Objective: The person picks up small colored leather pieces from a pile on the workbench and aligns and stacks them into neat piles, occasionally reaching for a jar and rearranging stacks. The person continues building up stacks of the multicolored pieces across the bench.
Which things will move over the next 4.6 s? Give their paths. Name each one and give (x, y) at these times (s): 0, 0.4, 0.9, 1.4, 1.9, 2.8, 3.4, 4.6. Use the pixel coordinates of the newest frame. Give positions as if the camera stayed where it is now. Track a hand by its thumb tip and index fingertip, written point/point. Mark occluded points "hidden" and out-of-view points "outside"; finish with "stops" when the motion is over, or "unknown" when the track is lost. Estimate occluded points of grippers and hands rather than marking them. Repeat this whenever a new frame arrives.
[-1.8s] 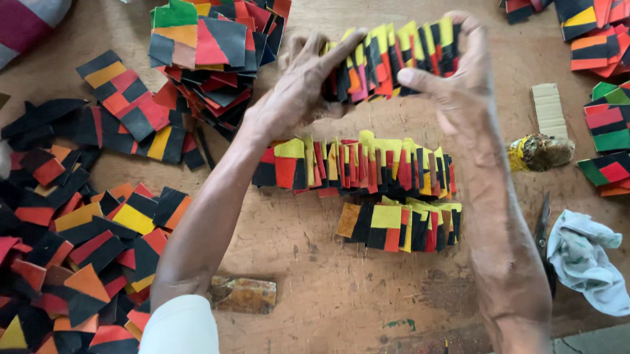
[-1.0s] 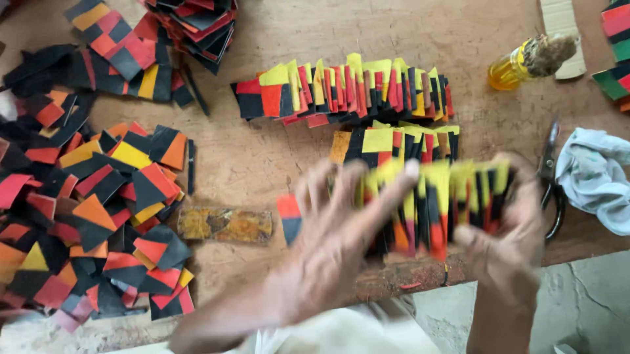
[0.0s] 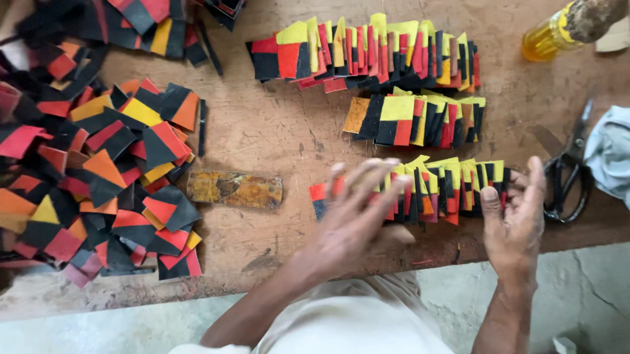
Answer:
rusty rectangular metal plate: (234, 189) (234, 189) (234, 189) (222, 187) (252, 173) (185, 193) stops
left hand: (411, 239)/(406, 177) (260, 199)/(271, 164) (364, 209)/(364, 163) (285, 216)/(291, 169) (275, 173)/(268, 153) (369, 215)/(373, 166) (355, 213)/(367, 181) (384, 226)/(390, 206)
right hand: (486, 189)/(533, 161) (491, 188)/(542, 159) (395, 200)/(400, 168) (402, 199)/(405, 165) (420, 198)/(423, 162) (408, 205)/(413, 164) (392, 205)/(398, 161) (415, 201)/(422, 167)

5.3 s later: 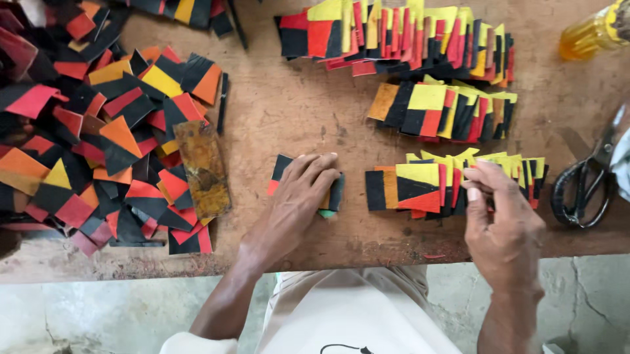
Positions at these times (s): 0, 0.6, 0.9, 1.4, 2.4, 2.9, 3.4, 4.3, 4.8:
rusty rectangular metal plate: (202, 169) (202, 169) (202, 169) (206, 157) hidden hidden (258, 202) stops
orange and black leather piece: hidden (318, 192) (301, 192) (301, 192) (300, 192) (249, 195) (242, 161) (253, 152) (253, 152)
green, red and black leather strip: (307, 185) (307, 171) (333, 172) (333, 177) (329, 184) (316, 181) (332, 182) (319, 184) (321, 186)
left hand: (325, 212)/(339, 172) (321, 216)/(302, 184) (338, 224)/(320, 156) (241, 187)/(188, 139) (314, 217)/(304, 162) (270, 191)/(265, 185) (240, 157)/(240, 145) (323, 214)/(317, 171) (326, 215)/(321, 180)
right hand: (472, 186)/(484, 162) (357, 191)/(348, 153) (364, 211)/(365, 180) (353, 197)/(324, 143) (338, 170)/(321, 141) (334, 164)/(325, 143) (347, 162)/(336, 140) (365, 188)/(361, 149) (375, 193)/(374, 154)

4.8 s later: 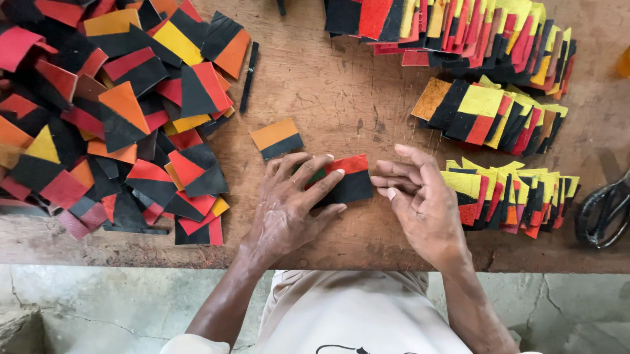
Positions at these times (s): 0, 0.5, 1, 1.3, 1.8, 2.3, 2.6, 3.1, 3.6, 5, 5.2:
orange and black leather piece: (277, 140) (277, 140) (277, 140) (277, 140) (277, 140) (291, 135) (262, 135) (287, 183) (292, 191) stops
left hand: (340, 210)/(340, 173) (342, 211)/(343, 173) (334, 222)/(336, 172) (297, 208)/(285, 177) (316, 217)/(298, 171) (293, 147)/(277, 113) (258, 148)/(244, 124) (288, 221)/(255, 175) (300, 220)/(281, 166) (305, 217)/(285, 163) (308, 223)/(271, 157)
right hand: (392, 191)/(398, 150) (393, 192)/(396, 153) (354, 196)/(346, 160) (344, 203)/(332, 168) (338, 208)/(325, 175) (334, 199)/(323, 169) (334, 199)/(322, 168) (336, 197)/(326, 164) (338, 200)/(318, 168) stops

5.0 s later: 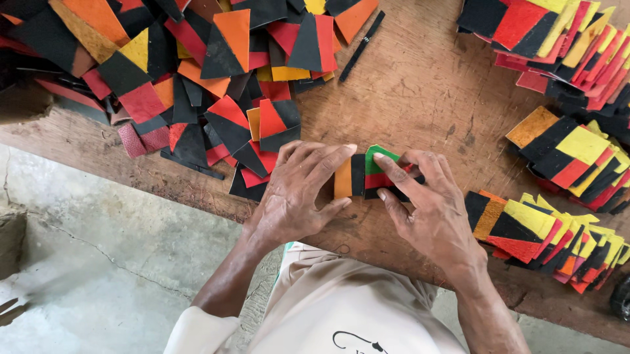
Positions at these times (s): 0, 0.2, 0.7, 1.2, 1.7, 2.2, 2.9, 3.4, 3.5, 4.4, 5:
left hand: (346, 204)/(351, 145) (347, 210)/(343, 134) (345, 207)/(344, 131) (344, 210)/(350, 153) (355, 215)/(328, 120) (354, 206)/(364, 160) (346, 201)/(350, 165) (344, 201)/(348, 165) (344, 201)/(348, 165) (345, 202)/(348, 172) (346, 209)/(355, 166)

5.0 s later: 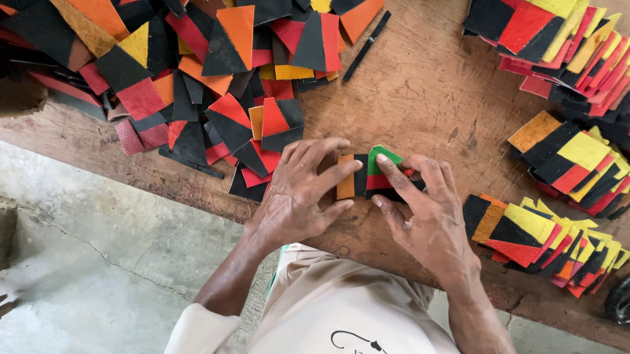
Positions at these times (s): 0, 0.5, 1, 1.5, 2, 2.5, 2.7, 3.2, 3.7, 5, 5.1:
orange and black leather piece: (352, 176) (356, 176) (361, 175) (358, 176) (358, 167) (348, 170) (342, 172) (352, 168) (372, 168) (405, 187) (407, 186)
green, red and black leather strip: (397, 175) (398, 175) (401, 175) (400, 175) (395, 176) (399, 180) (399, 180) (399, 179) (418, 186) (440, 208) (440, 208)
left hand: (346, 210)/(356, 167) (341, 227)/(353, 208) (350, 195)/(352, 170) (348, 205)/(357, 171) (364, 200)/(366, 177) (354, 196)/(357, 170) (348, 184)/(343, 143) (359, 175)/(350, 153) (387, 165)/(395, 148) (410, 193)/(421, 161) (410, 194)/(423, 166)
right hand: (378, 200)/(380, 156) (382, 202)/(382, 157) (388, 201)/(386, 155) (386, 200)/(385, 156) (379, 203)/(380, 158) (519, 180)/(544, 156) (490, 189)/(508, 163) (385, 179)/(393, 159) (405, 168)/(410, 154) (430, 197)/(426, 200) (431, 198)/(428, 202)

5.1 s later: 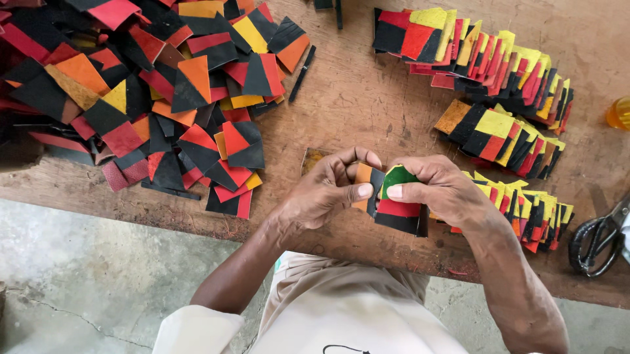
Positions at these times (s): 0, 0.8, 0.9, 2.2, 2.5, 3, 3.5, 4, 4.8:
orange and black leather piece: (368, 185) (364, 179) (363, 179) (366, 177) (363, 168) (368, 167) (372, 164) stops
green, red and black leather strip: (403, 200) (402, 192) (401, 192) (405, 191) (403, 185) (404, 183) (405, 186) (408, 187) (408, 182)
left hand: (369, 189)/(377, 164) (371, 178)/(369, 152) (372, 177)/(370, 150) (374, 187)/(373, 147) (371, 180)/(373, 146) (373, 178)/(375, 153) (367, 185)/(377, 164) (369, 186)/(378, 172) (373, 184)/(380, 174)
right hand: (393, 192)/(392, 197) (391, 178)/(393, 183) (391, 178)/(393, 182) (392, 189)/(394, 184) (389, 179)/(389, 177) (381, 186)/(394, 174) (384, 205)/(395, 179) (387, 202)/(381, 178) (391, 198)/(393, 174)

